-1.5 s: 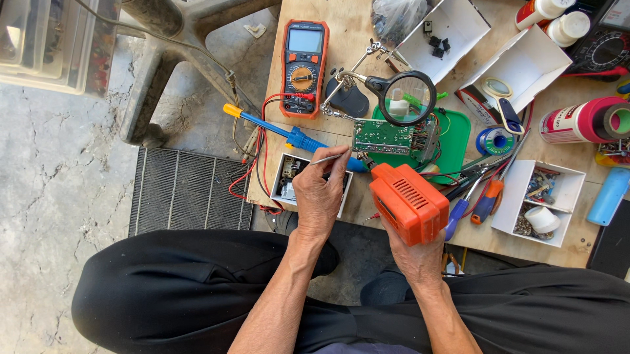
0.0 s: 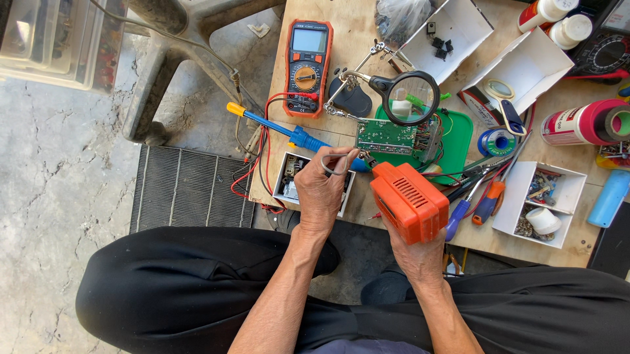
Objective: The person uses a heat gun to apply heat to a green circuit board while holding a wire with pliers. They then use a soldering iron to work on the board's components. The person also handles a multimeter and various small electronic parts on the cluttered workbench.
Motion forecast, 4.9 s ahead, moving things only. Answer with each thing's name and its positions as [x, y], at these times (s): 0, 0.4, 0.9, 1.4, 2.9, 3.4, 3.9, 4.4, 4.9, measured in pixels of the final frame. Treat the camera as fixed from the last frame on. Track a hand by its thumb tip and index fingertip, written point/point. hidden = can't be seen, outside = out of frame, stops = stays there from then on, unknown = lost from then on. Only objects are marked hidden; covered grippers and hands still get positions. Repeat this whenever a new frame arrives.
looped metal tweezers: [336, 162] [335, 164] [334, 161] [337, 161] [339, 159] [334, 154] [334, 168] [335, 157] [347, 155]
left hand: [350, 152]/[351, 149] [349, 154]/[355, 142] [349, 155]/[355, 142] [351, 151]/[355, 144] [359, 149]/[352, 156] [363, 146]/[354, 153] [355, 150]/[358, 144] [359, 148]/[358, 146] [369, 149]/[354, 162]

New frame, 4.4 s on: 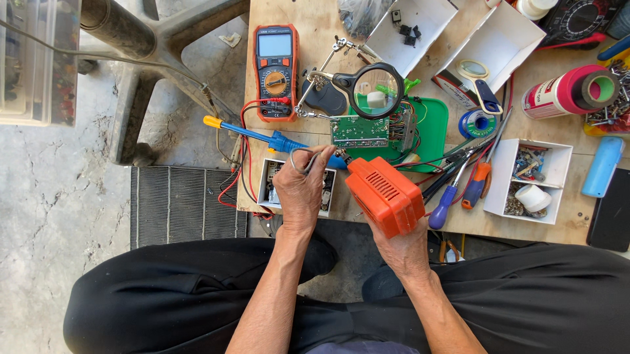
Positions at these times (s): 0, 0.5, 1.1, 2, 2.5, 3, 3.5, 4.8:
orange soldering gun: [385, 195] [388, 198] [564, 180] [543, 171] stops
looped metal tweezers: [306, 160] [317, 157] [311, 146] [307, 196] [363, 206] [393, 165] [383, 158] [374, 151]
left hand: [329, 148]/[328, 147] [339, 148]/[326, 163] [332, 146]/[330, 146] [325, 169]/[325, 153] [344, 197]/[346, 194] [326, 163]/[322, 143] [340, 153]/[336, 143] [342, 153]/[337, 144]
right hand: [365, 209]/[385, 178] [367, 211]/[390, 185] [525, 173]/[509, 182] [435, 208]/[435, 197] [336, 202]/[334, 195] [372, 160]/[371, 159] [359, 154]/[360, 151] [346, 148]/[346, 147]

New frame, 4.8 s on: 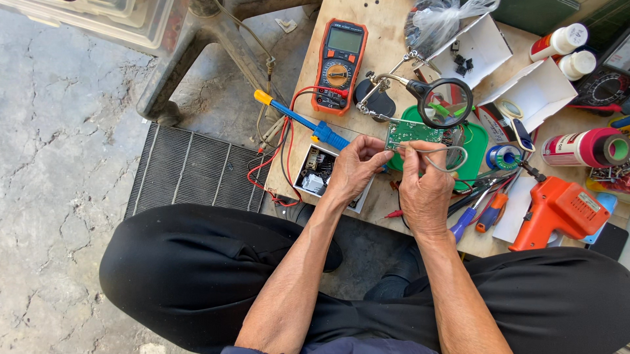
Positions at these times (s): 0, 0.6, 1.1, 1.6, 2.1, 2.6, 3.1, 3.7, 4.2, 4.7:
looped metal tweezers: [438, 155] [428, 155] [423, 162] [456, 179] [463, 174] [475, 172] [467, 167] [443, 165] [454, 162] [459, 166]
left hand: [392, 153]/[385, 145] [393, 153]/[386, 145] [393, 154]/[386, 146] [393, 156]/[387, 148] [394, 157]/[385, 148] [391, 156]/[385, 147] [392, 156]/[385, 147] [384, 148]/[389, 147] [387, 152]/[384, 147] [380, 145]/[378, 147]
right hand: [410, 148]/[410, 146] [404, 149]/[404, 147] [399, 152]/[401, 150] [422, 165]/[421, 162] [420, 169]/[420, 169] [434, 171]/[430, 174] [431, 173]/[424, 170] [410, 154]/[409, 148] [419, 152]/[416, 150] [421, 155]/[419, 153]

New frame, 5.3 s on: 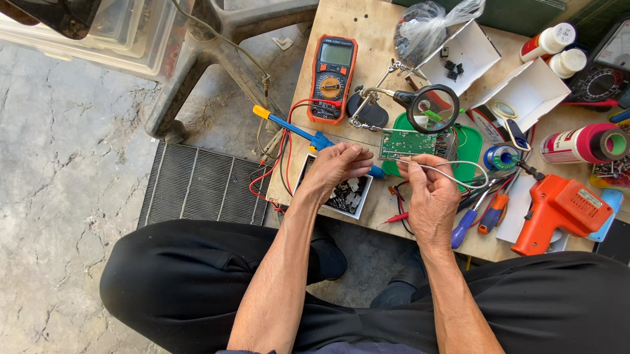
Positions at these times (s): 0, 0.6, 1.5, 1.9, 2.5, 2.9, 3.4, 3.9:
looped metal tweezers: [454, 171] [452, 171] [429, 171] [432, 171] [414, 171] [398, 182] [361, 159] [339, 149]
left hand: [361, 145]/[366, 150] [364, 145]/[367, 150] [383, 163]/[380, 154] [383, 163]/[378, 153] [385, 162]/[382, 154] [403, 190]/[401, 158] [359, 156]/[363, 155] [359, 153]/[356, 156]
right hand: [413, 163]/[411, 160] [412, 163]/[410, 160] [400, 159]/[398, 155] [401, 160]/[399, 157] [393, 160]/[390, 157] [402, 182]/[399, 175] [502, 217]/[504, 212] [530, 208]/[537, 216]

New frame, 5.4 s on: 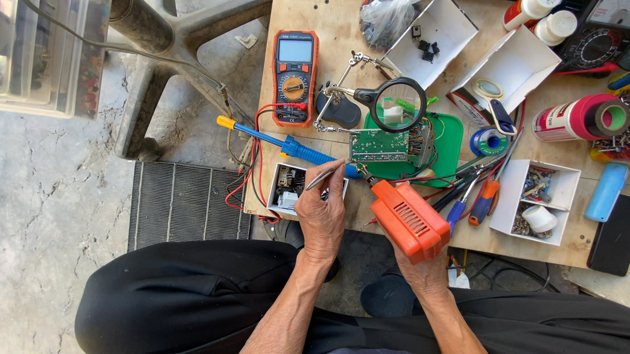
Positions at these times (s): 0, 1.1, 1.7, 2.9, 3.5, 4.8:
orange soldering gun: [408, 219] [407, 219] [402, 221] [397, 226] [400, 229] [431, 230]
looped metal tweezers: [323, 177] [328, 178] [330, 182] [337, 189] [345, 190] [348, 182]
left hand: [340, 170]/[340, 161] [344, 170]/[345, 161] [345, 172]/[345, 163] [350, 175]/[351, 164] [354, 179]/[355, 166] [365, 168]/[357, 169]
right hand: [387, 220]/[392, 209] [387, 219]/[393, 211] [389, 231]/[396, 224] [382, 232]/[392, 218] [395, 237]/[391, 225] [419, 239]/[400, 222]

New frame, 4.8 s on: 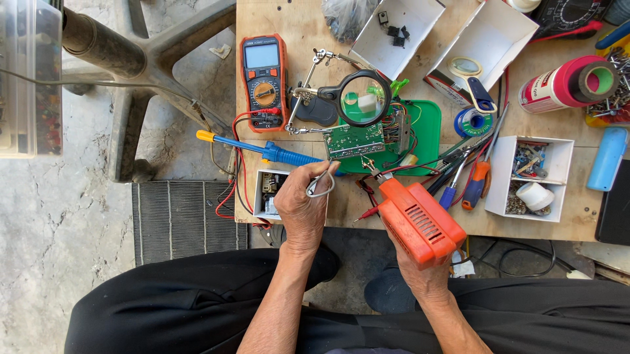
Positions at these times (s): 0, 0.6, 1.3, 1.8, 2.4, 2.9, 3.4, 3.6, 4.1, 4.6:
orange soldering gun: [419, 219] [424, 223] [542, 204] [561, 175] [550, 177] stops
looped metal tweezers: [320, 183] [328, 187] [325, 185] [330, 187] [333, 183] [328, 187] [373, 213] [436, 186] [416, 196] [434, 188]
left hand: [336, 167]/[327, 168] [338, 173]/[335, 164] [340, 167]/[333, 170] [335, 176]/[332, 164] [340, 173]/[332, 171] [334, 179]/[335, 171] [367, 215]/[364, 216] [342, 203]/[342, 190] [332, 173]/[329, 156] [314, 165]/[311, 153]
right hand: [410, 229]/[387, 215] [400, 224]/[390, 216] [501, 196]/[480, 202] [529, 168]/[523, 175] [584, 225]/[610, 214] [383, 224]/[387, 199] [358, 219]/[357, 207] [410, 197]/[401, 200] [407, 198]/[397, 200] [425, 190]/[415, 193]

